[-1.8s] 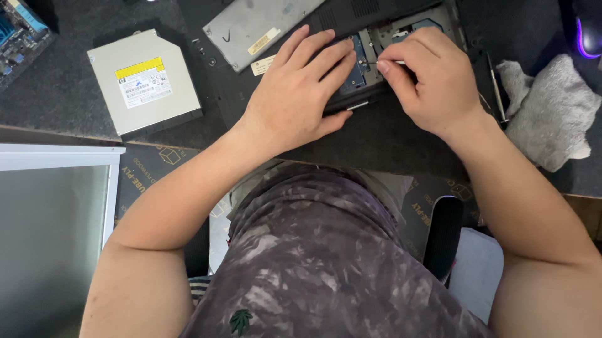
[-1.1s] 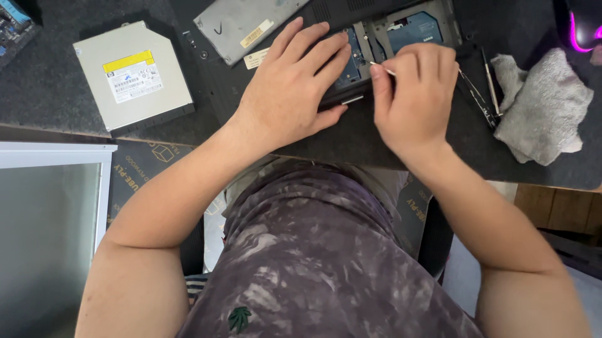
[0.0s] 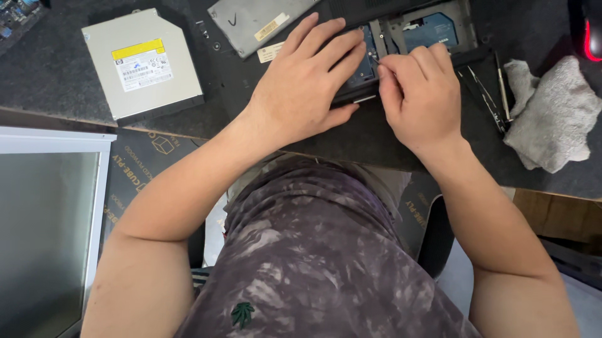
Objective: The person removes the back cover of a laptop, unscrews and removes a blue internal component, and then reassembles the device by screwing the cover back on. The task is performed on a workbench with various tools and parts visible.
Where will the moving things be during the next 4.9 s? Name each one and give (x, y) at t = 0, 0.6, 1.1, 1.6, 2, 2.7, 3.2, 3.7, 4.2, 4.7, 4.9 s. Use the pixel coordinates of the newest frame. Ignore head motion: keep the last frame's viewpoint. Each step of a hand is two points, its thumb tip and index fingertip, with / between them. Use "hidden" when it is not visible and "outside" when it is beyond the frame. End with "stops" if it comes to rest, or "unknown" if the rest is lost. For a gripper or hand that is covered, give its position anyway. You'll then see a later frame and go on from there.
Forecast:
black cover panel with silver inner side: (262, 14) (262, 14) (262, 14) (262, 14) (262, 14) outside outside (408, 38) (407, 20) (406, 26) (405, 27)
thin silver precision screwdriver: hidden hidden (453, 79) (469, 122) (458, 117) stops
left hand: (355, 105)/(364, 46) (351, 106)/(361, 51) (355, 109)/(369, 48) (353, 104)/(369, 54) (353, 105)/(368, 56) (289, 15)/outside (307, 28)/outside (369, 32)/(359, 14) (322, 61)/(318, 34) (342, 100)/(324, 41) (343, 101)/(325, 42)
right hand: (386, 65)/(385, 67) (381, 64)/(381, 65) (427, 56)/(428, 55) (461, 106)/(461, 106) (453, 109)/(455, 107) (451, 108)/(457, 100) (454, 96)/(459, 79) outside outside outside outside

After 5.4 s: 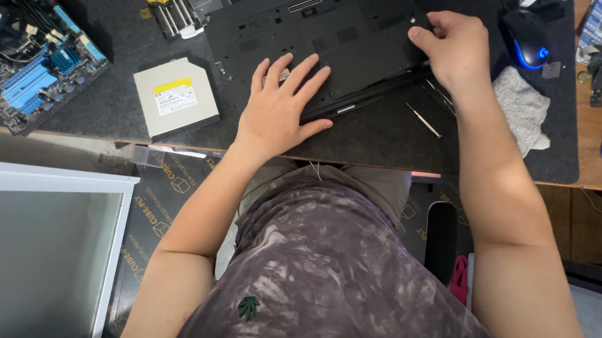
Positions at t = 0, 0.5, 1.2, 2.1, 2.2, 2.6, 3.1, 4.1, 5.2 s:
black cover panel with silver inner side: (371, 58) (368, 60) (364, 63) (365, 62) (366, 62) (365, 62) (367, 58) (366, 25) (351, 65)
left hand: (331, 123)/(326, 70) (329, 125)/(309, 60) (344, 135)/(347, 87) (412, 95)/(416, 37) (410, 92)/(422, 32) (408, 92)/(419, 35) (373, 32)/(369, 0) outside (311, 80)/(291, 85)
right hand: (413, 32)/(424, 35) (411, 33)/(423, 29) (406, 39)/(418, 26) (438, 34)/(430, 27) (440, 33)/(433, 27) (439, 32)/(435, 27) (418, 43)/(420, 37) (441, 0)/(445, 5) (403, 87)/(418, 45)

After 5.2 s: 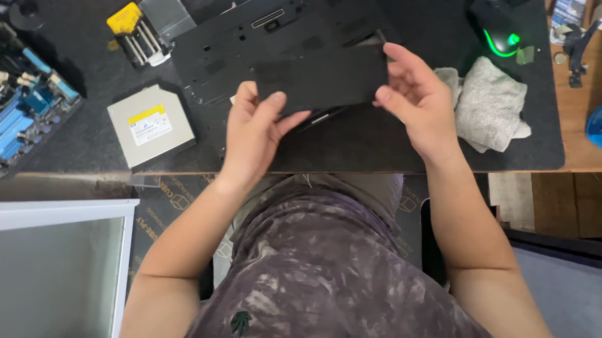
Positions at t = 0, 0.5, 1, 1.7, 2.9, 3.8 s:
black cover panel with silver inner side: (321, 78) (356, 70) (350, 58) (346, 57) (333, 71) (335, 71)
left hand: (283, 97)/(264, 104) (269, 98)/(258, 88) (268, 97)/(264, 92) (301, 118)/(288, 95) (310, 124)/(299, 76) (317, 122)/(301, 79)
right hand: (377, 93)/(387, 49) (405, 51)/(407, 29) (397, 34)/(401, 10) (392, 29)/(391, 10) (383, 56)/(383, 43) (394, 45)/(394, 30)

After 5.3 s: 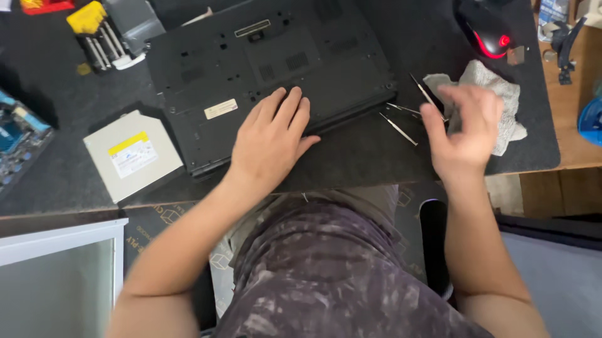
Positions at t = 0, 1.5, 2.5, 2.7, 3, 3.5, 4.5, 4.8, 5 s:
larger silver screwdriver with black tip: (425, 95) (430, 91) (301, 44) (305, 45) (313, 48) (310, 50) (313, 56) (310, 55) (309, 53)
left hand: (314, 138)/(304, 101) (311, 140)/(301, 101) (324, 129)/(313, 98) stops
right hand: (426, 102)/(437, 90) (439, 97)/(443, 97) (289, 29)/(300, 33) (295, 27)/(305, 32) (309, 25)/(315, 33) (301, 32)/(310, 38) (302, 46)/(313, 46) (286, 45)/(331, 45) (268, 44)/(332, 52)

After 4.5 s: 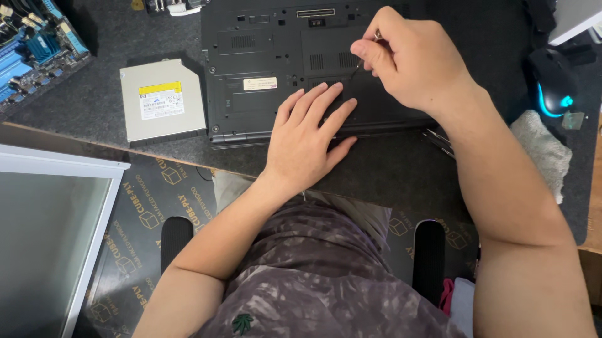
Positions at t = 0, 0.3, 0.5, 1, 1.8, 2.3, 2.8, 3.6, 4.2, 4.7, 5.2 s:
larger silver screwdriver with black tip: (366, 58) (363, 56) (363, 54) (361, 51) (361, 56) (362, 59) (365, 73) (370, 96) (367, 96) (367, 97) hidden
right hand: (359, 44)/(370, 48) (343, 39)/(387, 52) (325, 33)/(387, 60) (347, 37)/(389, 55) (355, 55)/(380, 54) (353, 60)/(385, 60) (348, 61)/(371, 61) (356, 103)/(381, 105) (353, 102)/(377, 104) (355, 101)/(377, 104) (350, 107)/(373, 106)

